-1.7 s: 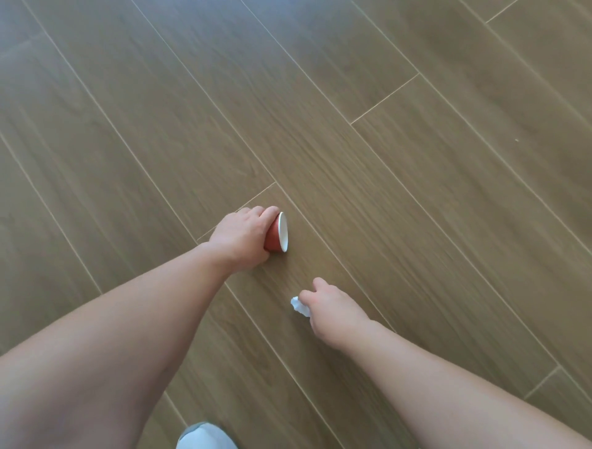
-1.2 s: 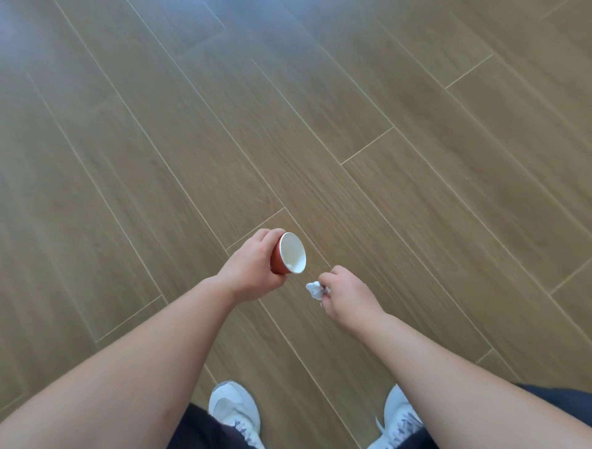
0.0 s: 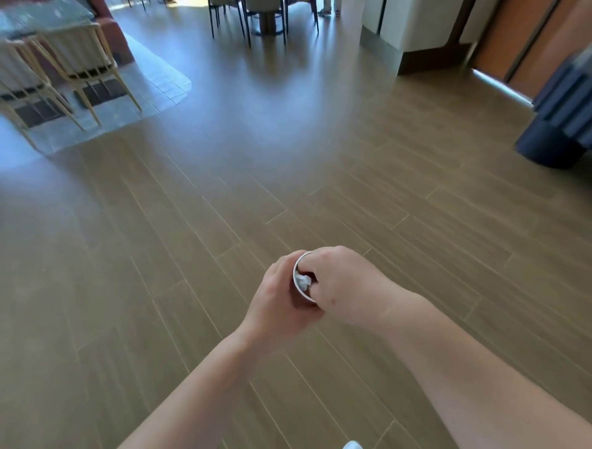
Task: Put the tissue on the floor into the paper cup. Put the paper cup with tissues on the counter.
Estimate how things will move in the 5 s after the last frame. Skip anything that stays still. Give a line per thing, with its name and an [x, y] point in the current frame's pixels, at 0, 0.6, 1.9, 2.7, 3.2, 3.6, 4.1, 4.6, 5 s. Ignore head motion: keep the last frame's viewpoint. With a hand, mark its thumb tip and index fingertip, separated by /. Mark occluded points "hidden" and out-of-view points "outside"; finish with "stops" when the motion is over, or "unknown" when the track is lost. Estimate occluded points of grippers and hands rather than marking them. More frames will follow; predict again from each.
red paper cup: [302, 280] [431, 218] outside hidden hidden hidden hidden hidden hidden
crumpled white tissue: [303, 281] [431, 201] outside hidden hidden hidden hidden hidden hidden
left hand: [325, 308]/[321, 253] [453, 252]/[445, 196] outside unknown
right hand: [317, 277]/[316, 286] [483, 194]/[473, 183] outside unknown

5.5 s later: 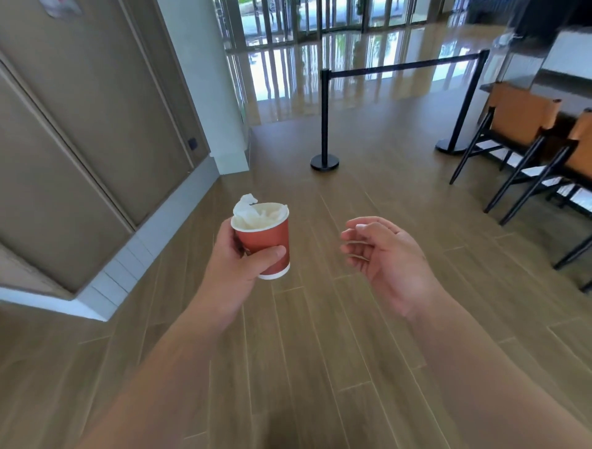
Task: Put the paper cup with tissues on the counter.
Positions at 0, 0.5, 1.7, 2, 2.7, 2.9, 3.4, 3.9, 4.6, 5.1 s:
red paper cup: [265, 242] [268, 156] [285, 72] [285, 68] [260, 55] [256, 53] [262, 52] [265, 38] [260, 33] [267, 37]
crumpled white tissue: [256, 213] [265, 140] [282, 62] [282, 59] [258, 48] [254, 45] [260, 46] [264, 33] [259, 29] [266, 32]
left hand: [283, 255]/[261, 212] [279, 162]/[266, 140] [291, 74]/[282, 67] [292, 70]/[283, 64] [264, 55]/[258, 52] [261, 53]/[255, 49] [266, 54]/[261, 49] [269, 38]/[264, 36] [262, 33]/[260, 33] [269, 37]/[267, 35]
right hand: [356, 231]/[348, 226] [318, 157]/[311, 154] [312, 79]/[308, 77] [309, 70]/[306, 69] [280, 54]/[277, 53] [277, 52]/[274, 50] [278, 53]/[276, 53] [279, 40]/[277, 40] [270, 34]/[269, 33] [277, 36]/[276, 36]

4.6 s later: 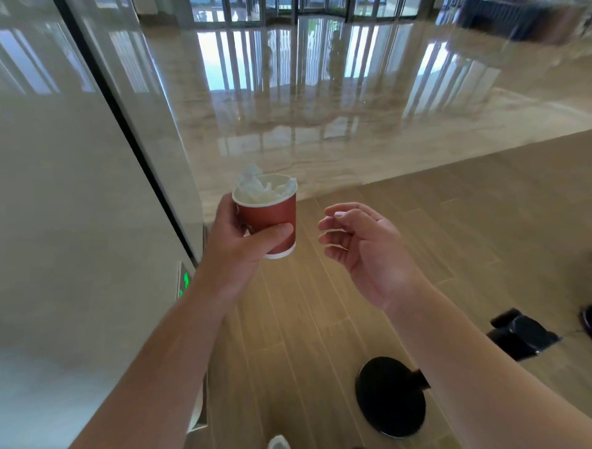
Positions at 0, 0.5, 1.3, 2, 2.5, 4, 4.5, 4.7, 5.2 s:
red paper cup: [268, 217] [280, 155] [319, 76] [288, 46] [279, 39] [218, 6] [206, 4] outside outside
crumpled white tissue: [262, 187] [277, 135] [317, 62] [286, 37] [277, 31] outside outside outside outside
left hand: [291, 233]/[265, 194] [293, 164]/[277, 140] [330, 77]/[316, 67] [294, 46]/[287, 42] [284, 40]/[277, 36] [222, 5]/[215, 3] [211, 3]/[203, 1] outside outside
right hand: [336, 222]/[327, 216] [328, 158]/[323, 155] [342, 84]/[339, 82] [303, 49]/[300, 47] [296, 42]/[294, 39] [233, 9]/[231, 6] [220, 6]/[218, 4] [216, 2]/outside outside

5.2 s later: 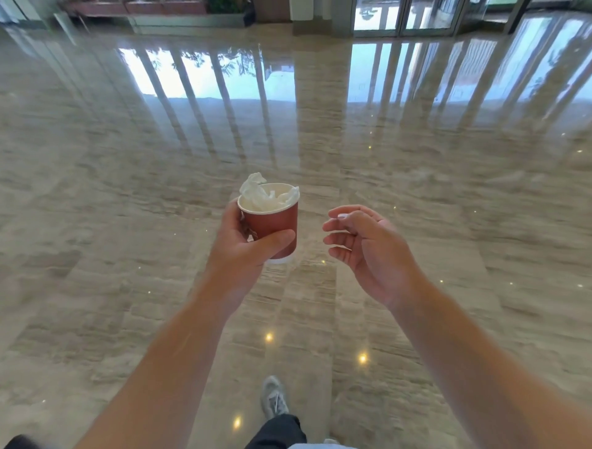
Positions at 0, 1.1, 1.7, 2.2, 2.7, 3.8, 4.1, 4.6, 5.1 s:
red paper cup: [272, 223] [253, 78] [288, 33] [269, 27] [239, 16] outside outside outside outside
crumpled white tissue: [265, 195] [251, 65] [286, 22] [266, 18] [237, 8] outside outside outside outside
left hand: [291, 239]/[264, 192] [259, 80]/[254, 69] [294, 34]/[286, 26] [274, 27]/[267, 21] [243, 16]/[238, 11] outside outside outside outside
right hand: [337, 219]/[330, 213] [285, 80]/[281, 75] [312, 32]/[308, 27] [290, 26]/[288, 23] [257, 13]/[254, 10] outside outside outside outside

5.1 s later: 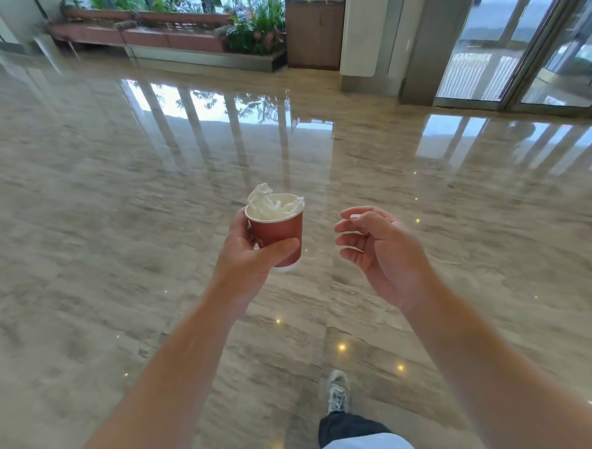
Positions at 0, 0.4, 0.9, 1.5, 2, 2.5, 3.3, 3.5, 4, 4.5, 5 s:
red paper cup: [278, 232] [274, 154] [259, 88] [199, 60] [203, 51] [226, 26] [223, 15] [221, 8] [230, 7] outside [257, 2]
crumpled white tissue: [271, 205] [270, 135] [255, 73] [196, 49] [202, 42] [225, 17] [222, 8] [220, 2] [230, 2] outside outside
left hand: [296, 248]/[272, 202] [287, 161]/[271, 136] [269, 93]/[255, 76] [204, 61]/[199, 52] [208, 53]/[203, 44] [230, 30]/[225, 20] [226, 15]/[224, 11] [224, 8]/[222, 4] [232, 8]/[231, 5] [255, 1]/outside [259, 3]/outside
right hand: [349, 221]/[341, 215] [323, 148]/[317, 143] [293, 96]/[288, 90] [229, 65]/[225, 62] [224, 54]/[220, 51] [245, 32]/[242, 29] [240, 20]/[237, 18] [238, 15]/[235, 13] [246, 13]/[245, 11] [266, 3]/[265, 2] [269, 4]/[268, 2]

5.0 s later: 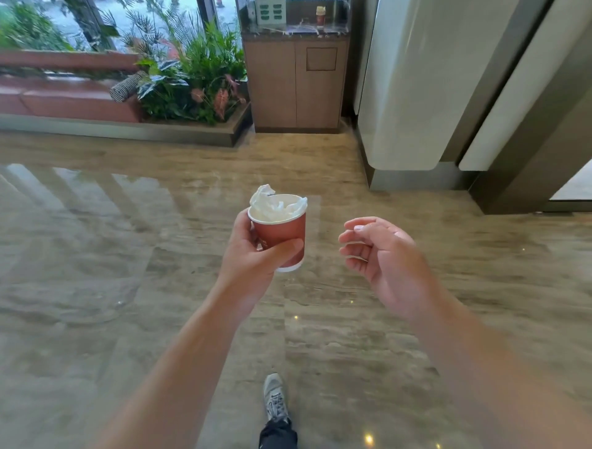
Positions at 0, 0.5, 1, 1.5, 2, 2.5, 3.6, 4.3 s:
red paper cup: [280, 232] [235, 120] [257, 86] [281, 46] [279, 40] [272, 18] outside outside
crumpled white tissue: [275, 206] [232, 101] [254, 72] [279, 35] [278, 31] [271, 12] outside outside
left hand: [301, 251]/[276, 207] [247, 128]/[235, 104] [264, 91]/[256, 75] [287, 50]/[279, 37] [284, 42]/[278, 34] [277, 22]/[271, 12] outside outside
right hand: [354, 232]/[347, 228] [280, 120]/[273, 115] [291, 81]/[286, 78] [309, 42]/[305, 41] [301, 36]/[298, 36] [291, 15]/[289, 15] outside outside

